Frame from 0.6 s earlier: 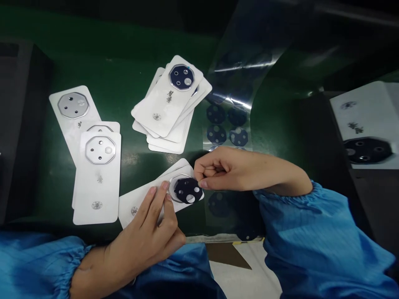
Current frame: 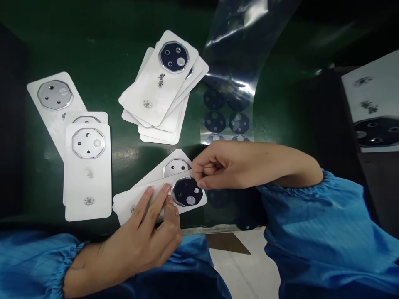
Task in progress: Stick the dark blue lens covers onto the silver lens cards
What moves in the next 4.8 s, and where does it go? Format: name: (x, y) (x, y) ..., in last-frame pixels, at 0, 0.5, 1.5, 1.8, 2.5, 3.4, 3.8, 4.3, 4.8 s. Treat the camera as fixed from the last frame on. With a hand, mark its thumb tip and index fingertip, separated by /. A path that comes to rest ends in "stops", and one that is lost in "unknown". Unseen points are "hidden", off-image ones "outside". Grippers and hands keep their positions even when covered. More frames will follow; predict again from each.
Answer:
white phone back card: (159, 199) (159, 199) (160, 198) (160, 198) (157, 179) (151, 93) stops
white phone back card: (156, 181) (156, 181) (156, 181) (156, 181) (158, 194) (152, 189) (152, 188) (155, 184) (156, 186)
dark blue lens cover: (187, 192) (187, 192) (185, 192) (183, 193) (186, 159) (167, 72) stops
clear film strip of lens covers: (228, 104) (228, 104) (228, 104) (228, 104) (228, 104) (228, 104) (233, 91) (228, 89) (228, 89)
left hand: (170, 226)/(178, 209) (170, 224)/(177, 212) (171, 220)/(177, 211) (173, 220)/(176, 212) (165, 224)/(187, 206) (163, 225)/(173, 202) (164, 229)/(177, 202) (161, 228)/(188, 214) (163, 230)/(198, 221)
right hand: (199, 186)/(216, 189) (198, 187)/(219, 186) (199, 186)/(213, 192) (198, 180)/(220, 182) (200, 143)/(198, 141) (204, 147)/(191, 129) (210, 150)/(205, 147) (213, 139)/(212, 132) (205, 159)/(219, 158)

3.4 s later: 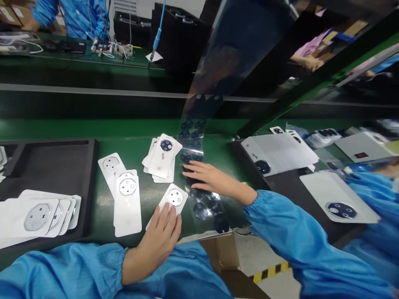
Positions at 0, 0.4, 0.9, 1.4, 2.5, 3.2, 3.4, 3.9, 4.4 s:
dark blue lens cover: hidden hidden hidden hidden (180, 215) (182, 194) stops
left hand: (177, 235)/(181, 216) (178, 240)/(183, 217) (176, 242)/(191, 225) (178, 244)/(198, 228) (183, 218)/(181, 218) (188, 241)/(186, 220) (186, 243)/(186, 221) stops
right hand: (191, 182)/(183, 173) (195, 184)/(192, 182) (195, 177)/(194, 174) (193, 188)/(200, 187) (186, 214)/(184, 212) (185, 191)/(187, 190) stops

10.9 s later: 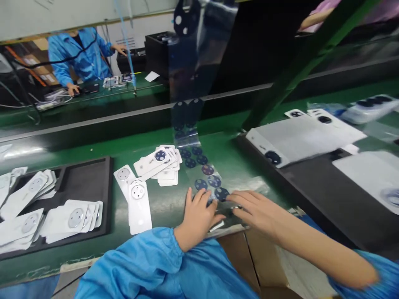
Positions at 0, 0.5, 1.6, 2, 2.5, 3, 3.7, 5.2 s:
white phone back card: (140, 207) (139, 209) (147, 219) (152, 222) (149, 220) (152, 223) (154, 224) (151, 221)
dark blue lens cover: hidden (177, 186) (148, 203) (148, 203) (148, 203) (147, 203) (149, 203) (151, 204)
left hand: (226, 218)/(217, 203) (177, 230)/(166, 211) (160, 232)/(169, 222) (161, 235)/(157, 228) (159, 232)/(171, 226) (159, 235)/(166, 231) (160, 237)/(165, 232) (161, 233)/(170, 223)
right hand: (241, 209)/(237, 215) (171, 182)/(169, 173) (139, 197)/(142, 199) (139, 198)/(143, 199) (139, 197)/(143, 199) (139, 197)/(142, 199) (141, 198)/(143, 199) (144, 197)/(143, 195)

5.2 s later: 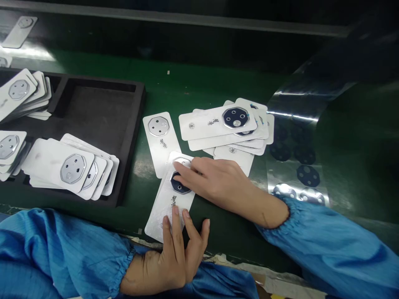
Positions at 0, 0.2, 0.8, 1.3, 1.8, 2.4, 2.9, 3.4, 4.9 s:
white phone back card: (172, 203) (172, 201) (172, 198) (229, 113) (227, 106) stops
white phone back card: (169, 194) (169, 194) (169, 194) (170, 195) (200, 211) (210, 225) (210, 229) (208, 229) (210, 224)
dark blue lens cover: (181, 183) (183, 180) (185, 180) (253, 110) (247, 116) stops
dark blue lens cover: hidden hidden hidden hidden hidden hidden (288, 185) (285, 182) (216, 196)
clear film strip of lens covers: (293, 135) (293, 135) (293, 135) (293, 135) (293, 135) (302, 133) (303, 133) (296, 131) (319, 134)
left hand: (190, 232)/(208, 225) (189, 231)/(208, 223) (195, 236)/(210, 223) (207, 258)/(219, 225) (205, 246)/(219, 229) (205, 254)/(223, 242) (206, 254)/(222, 242) (208, 256)/(222, 242) (204, 257)/(222, 241)
right hand: (181, 173)/(176, 168) (171, 188)/(184, 156) (179, 171)/(186, 161) (265, 91)/(272, 89) outside/(375, 104) (285, 197)/(283, 186) (294, 203)/(298, 208) (294, 204)/(271, 189) (221, 199)/(221, 192)

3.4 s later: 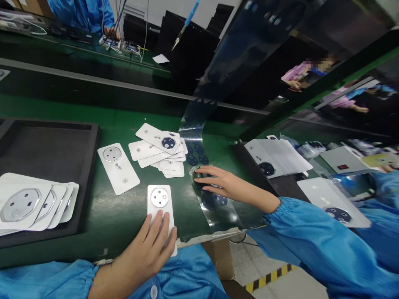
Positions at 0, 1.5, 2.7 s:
dark blue lens cover: (198, 176) (163, 194) (163, 195)
right hand: (205, 187)/(195, 183) (164, 193)/(167, 191) (166, 193)/(167, 194)

